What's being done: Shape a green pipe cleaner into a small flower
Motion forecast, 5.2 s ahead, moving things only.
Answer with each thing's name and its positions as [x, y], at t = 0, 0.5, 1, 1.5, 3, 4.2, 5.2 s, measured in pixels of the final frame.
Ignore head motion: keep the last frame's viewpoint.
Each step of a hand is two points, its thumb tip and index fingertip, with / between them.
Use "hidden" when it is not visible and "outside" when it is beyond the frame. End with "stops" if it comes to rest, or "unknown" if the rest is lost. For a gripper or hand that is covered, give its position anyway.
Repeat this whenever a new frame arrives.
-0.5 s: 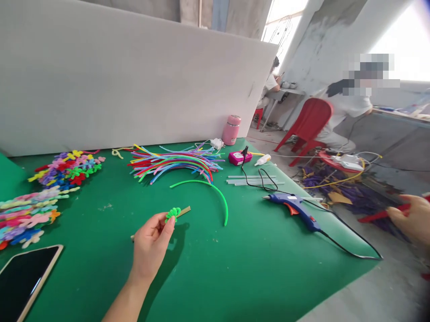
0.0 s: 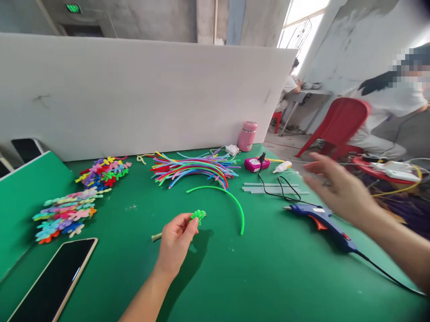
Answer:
coiled green pipe cleaner: [198, 216] [201, 217] [203, 221] [203, 221] [206, 225] [208, 234] [200, 229]
left hand: [198, 220]/[200, 223] [202, 219]/[202, 226] [207, 226]/[208, 226] [207, 225]/[207, 228] [207, 229]/[208, 221] [207, 236]/[214, 234] [208, 229]/[207, 235]
right hand: [305, 176]/[310, 155] [211, 221]/[206, 203] [213, 224]/[208, 207] [213, 225]/[208, 208] [210, 228]/[207, 209] [211, 228]/[202, 213] [210, 226]/[204, 212]

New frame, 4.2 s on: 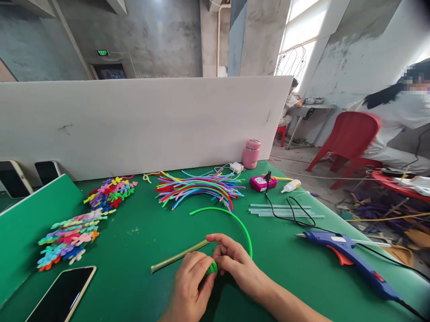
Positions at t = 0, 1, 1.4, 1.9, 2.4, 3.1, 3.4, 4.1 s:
coiled green pipe cleaner: [212, 267] [203, 261] [202, 263] [202, 263] [209, 257] [208, 261] [207, 257] [207, 262]
left hand: [210, 269]/[218, 268] [211, 261]/[211, 269] [210, 262]/[210, 271] [213, 261]/[211, 268] [207, 253]/[211, 265] [208, 255]/[211, 257] [209, 256]/[210, 254] [205, 253]/[211, 266]
right hand: [215, 260]/[205, 241] [214, 258]/[207, 240] [212, 257]/[207, 242] [212, 257]/[208, 243] [215, 251]/[211, 235] [214, 258]/[209, 239] stops

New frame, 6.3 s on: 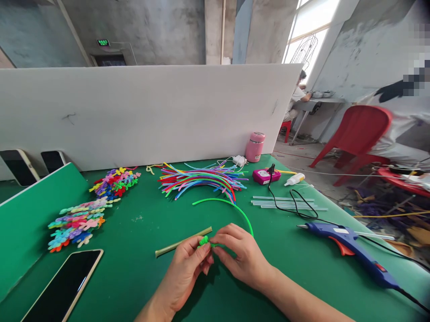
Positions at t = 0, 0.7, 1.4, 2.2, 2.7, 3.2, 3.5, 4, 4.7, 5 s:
coiled green pipe cleaner: [204, 241] [207, 245] [212, 252] [206, 243] [207, 246] [211, 250] [208, 245] [210, 248] [207, 242] [206, 239]
left hand: [213, 243]/[212, 251] [217, 248]/[211, 260] [213, 256]/[215, 265] [211, 247]/[209, 253] [214, 252]/[210, 257] [221, 256]/[218, 263] [214, 248]/[210, 255] [219, 252]/[216, 257] [212, 243]/[213, 242] [210, 244]/[213, 239]
right hand: [216, 247]/[209, 245] [216, 249]/[214, 252] [220, 256]/[222, 263] [219, 250]/[211, 240] [217, 251]/[215, 257] [218, 257]/[225, 258] [219, 229]/[219, 246] [217, 249]/[223, 257] [216, 245]/[221, 256] [222, 234]/[219, 236]

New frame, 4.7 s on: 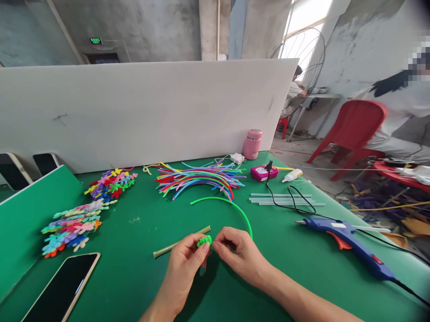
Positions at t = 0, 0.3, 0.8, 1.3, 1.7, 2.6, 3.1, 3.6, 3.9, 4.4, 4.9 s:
left hand: [210, 243]/[211, 242] [208, 244]/[211, 238] [208, 249]/[209, 236] [208, 248]/[210, 239] [208, 246]/[211, 238] [214, 249]/[213, 234] [211, 251]/[216, 244] [212, 247]/[214, 251] stops
right hand: [214, 244]/[220, 255] [220, 233]/[217, 235] [218, 243]/[216, 249] [219, 243]/[217, 250] [218, 242]/[218, 250] [217, 242]/[220, 249] [216, 239]/[221, 248] [215, 234]/[216, 239] [216, 248]/[211, 245] [213, 243]/[211, 244] [214, 243]/[211, 244]

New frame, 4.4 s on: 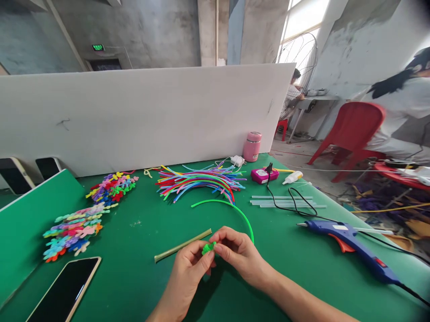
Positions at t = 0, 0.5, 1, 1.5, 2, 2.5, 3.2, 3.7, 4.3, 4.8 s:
coiled green pipe cleaner: [208, 248] [208, 247] [208, 246] [209, 248] [210, 244] [207, 245] [209, 252] [211, 253] [214, 259] [210, 252]
left hand: [215, 250]/[218, 254] [216, 249]/[217, 254] [215, 248]/[218, 249] [217, 250]/[220, 246] [214, 248]/[217, 251] [214, 248]/[212, 253] [214, 253]/[213, 258] [217, 253]/[214, 263] [208, 259]/[215, 266] [215, 254]/[213, 262]
right hand: [215, 246]/[213, 247] [215, 246]/[212, 247] [214, 245]/[212, 249] [217, 242]/[216, 248] [217, 236]/[214, 244] [213, 244]/[221, 259] [215, 252]/[209, 253] [217, 250]/[217, 259] [221, 255]/[222, 262] [217, 248]/[212, 252]

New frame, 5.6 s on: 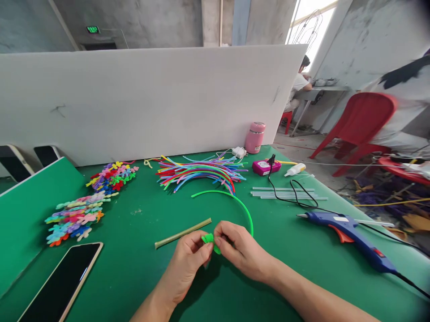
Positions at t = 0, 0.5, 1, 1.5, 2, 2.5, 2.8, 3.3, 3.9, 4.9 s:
left hand: [216, 242]/[213, 250] [214, 239]/[213, 247] [217, 242]/[215, 248] [205, 228]/[211, 234] [210, 232]/[216, 228] [211, 235]/[215, 222] [212, 235]/[216, 226] [213, 238]/[213, 228] [214, 238]/[214, 231] [215, 242]/[213, 230]
right hand: [218, 240]/[221, 247] [214, 226]/[220, 242] [214, 234]/[222, 246] [216, 235]/[216, 243] [218, 235]/[216, 235] [219, 231]/[216, 234] [219, 231]/[217, 234] [218, 233]/[216, 238] [216, 235]/[216, 241] [214, 230]/[217, 239]

